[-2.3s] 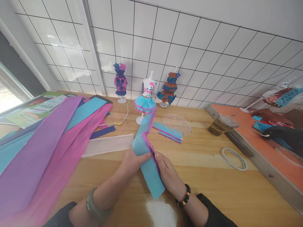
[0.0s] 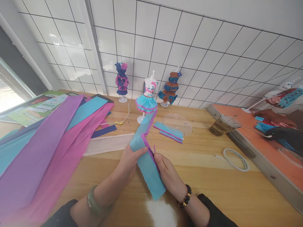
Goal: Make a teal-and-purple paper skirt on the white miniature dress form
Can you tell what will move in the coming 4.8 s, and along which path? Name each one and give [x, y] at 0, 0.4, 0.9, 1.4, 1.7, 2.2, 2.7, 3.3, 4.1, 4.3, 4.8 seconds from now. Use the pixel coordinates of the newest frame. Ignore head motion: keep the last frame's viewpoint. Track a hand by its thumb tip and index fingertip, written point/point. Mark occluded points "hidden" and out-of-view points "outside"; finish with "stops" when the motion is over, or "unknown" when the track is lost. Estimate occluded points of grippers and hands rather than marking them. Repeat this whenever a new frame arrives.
long teal paper strip with purple edge: [143, 151] [142, 151] [142, 151] [141, 151] [140, 151] [139, 151] [139, 152] [140, 153] [149, 161] [149, 161] [146, 158]
black and yellow thread snips: [154, 156] [154, 156] [154, 156] [154, 157] [156, 162] [157, 163] [161, 166] [172, 152] [166, 153] [166, 152] [167, 156]
thin purple paper trimming: [155, 149] [156, 149] [156, 149] [156, 150] [156, 150] [155, 152] [155, 152] [155, 158] hidden hidden hidden
left hand: [150, 146]/[149, 140] [150, 146]/[149, 140] [150, 146]/[149, 141] [148, 146]/[147, 140] [148, 147]/[146, 141] [147, 145]/[148, 143] [147, 144]/[148, 145] [150, 147]/[150, 147] [162, 178]/[166, 154] [160, 176]/[166, 165] [156, 163]/[161, 157]
right hand: [155, 152]/[151, 164] [155, 153]/[152, 164] [155, 153]/[154, 165] [155, 153]/[152, 164] [156, 153]/[157, 166] [156, 154]/[155, 169] [162, 149]/[151, 166] [168, 149]/[165, 154] [156, 154]/[158, 154] [158, 152]/[159, 155] [157, 159]/[163, 163]

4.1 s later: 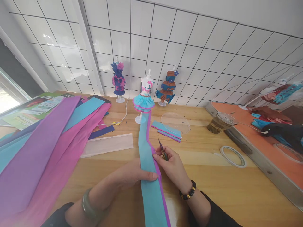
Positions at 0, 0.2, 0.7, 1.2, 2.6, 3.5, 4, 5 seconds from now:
long teal paper strip with purple edge: [147, 161] [147, 161] [144, 158] [144, 154] [139, 151] stops
black and yellow thread snips: [163, 152] [164, 151] [164, 155] [165, 156] [163, 156] [157, 165] stops
left hand: [159, 177]/[164, 153] [158, 175]/[164, 164] [154, 163]/[159, 157] [153, 157]/[159, 156] [148, 152]/[146, 150] [145, 147]/[145, 143] [148, 150]/[146, 146] [148, 149]/[147, 149]
right hand: [154, 154]/[156, 153] [155, 152]/[156, 154] [154, 159]/[161, 162] [154, 162]/[161, 164] [153, 162]/[158, 161] [157, 155]/[158, 170] [156, 154]/[156, 168] [155, 154]/[154, 168]

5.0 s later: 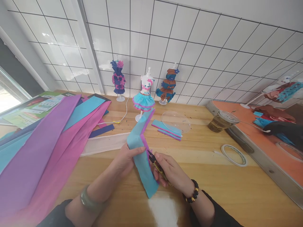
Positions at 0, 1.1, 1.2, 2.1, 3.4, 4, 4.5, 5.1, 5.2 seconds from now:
black and yellow thread snips: [157, 165] [156, 164] [156, 164] [154, 161] [154, 159] [155, 160] [159, 162] [157, 157] [156, 159]
right hand: [155, 152]/[153, 167] [154, 150]/[153, 166] [155, 150]/[154, 165] [155, 150]/[156, 166] [154, 150]/[156, 164] [156, 149]/[156, 166] [158, 149]/[151, 160] [151, 162]/[154, 157] [151, 166]/[152, 156]

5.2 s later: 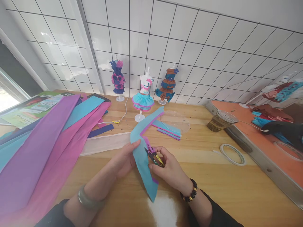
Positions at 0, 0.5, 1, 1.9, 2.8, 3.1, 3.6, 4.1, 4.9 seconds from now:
black and yellow thread snips: [155, 158] [154, 159] [155, 161] [154, 165] [157, 158] [156, 157] [157, 157] [159, 157] [155, 162]
thin purple paper trimming: hidden hidden hidden [149, 156] [154, 151] [153, 152] [153, 152] [155, 170] [149, 157]
left hand: [141, 140]/[147, 146] [137, 136]/[147, 146] [138, 137]/[149, 148] [142, 141]/[143, 147] [146, 153]/[148, 151] [148, 156]/[150, 147] [147, 157]/[150, 148] [145, 154]/[148, 150] [142, 144]/[142, 148]
right hand: [150, 165]/[151, 156] [149, 165]/[146, 154] [150, 165]/[152, 169] [152, 174]/[154, 173] [156, 160]/[157, 162] [153, 161]/[148, 153] [155, 160]/[150, 156] [156, 159]/[153, 158] [154, 166]/[144, 160]

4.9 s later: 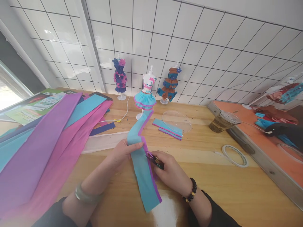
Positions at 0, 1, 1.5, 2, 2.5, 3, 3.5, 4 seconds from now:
black and yellow thread snips: [157, 161] [175, 145] [181, 142] [187, 143] [165, 152] [166, 157] [170, 151] [163, 153]
thin purple paper trimming: [151, 156] [165, 154] [164, 145] [162, 145] stops
left hand: [144, 143]/[144, 147] [140, 138]/[141, 147] [143, 141]/[142, 150] [143, 142]/[142, 151] [142, 142]/[142, 148] [142, 142]/[141, 147] [145, 143]/[142, 149] [148, 149]/[145, 150]
right hand: [155, 165]/[146, 159] [168, 145]/[168, 143] [173, 142]/[173, 140] [183, 141]/[180, 136] [164, 152]/[161, 151] [165, 158]/[160, 153] [160, 149]/[163, 152] [152, 154]/[158, 156]

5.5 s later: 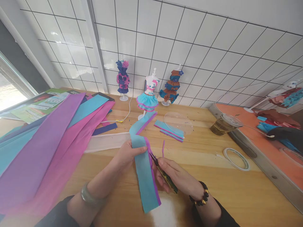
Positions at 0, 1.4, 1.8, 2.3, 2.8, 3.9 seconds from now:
long teal paper strip with purple edge: [141, 152] [147, 151] stops
black and yellow thread snips: [162, 171] [161, 167] [162, 168] [161, 167] [160, 166] [160, 165]
left hand: [150, 148]/[148, 147] [157, 151]/[156, 149] [156, 151]/[154, 150] stops
right hand: [159, 159]/[156, 172] [159, 151]/[156, 169] stops

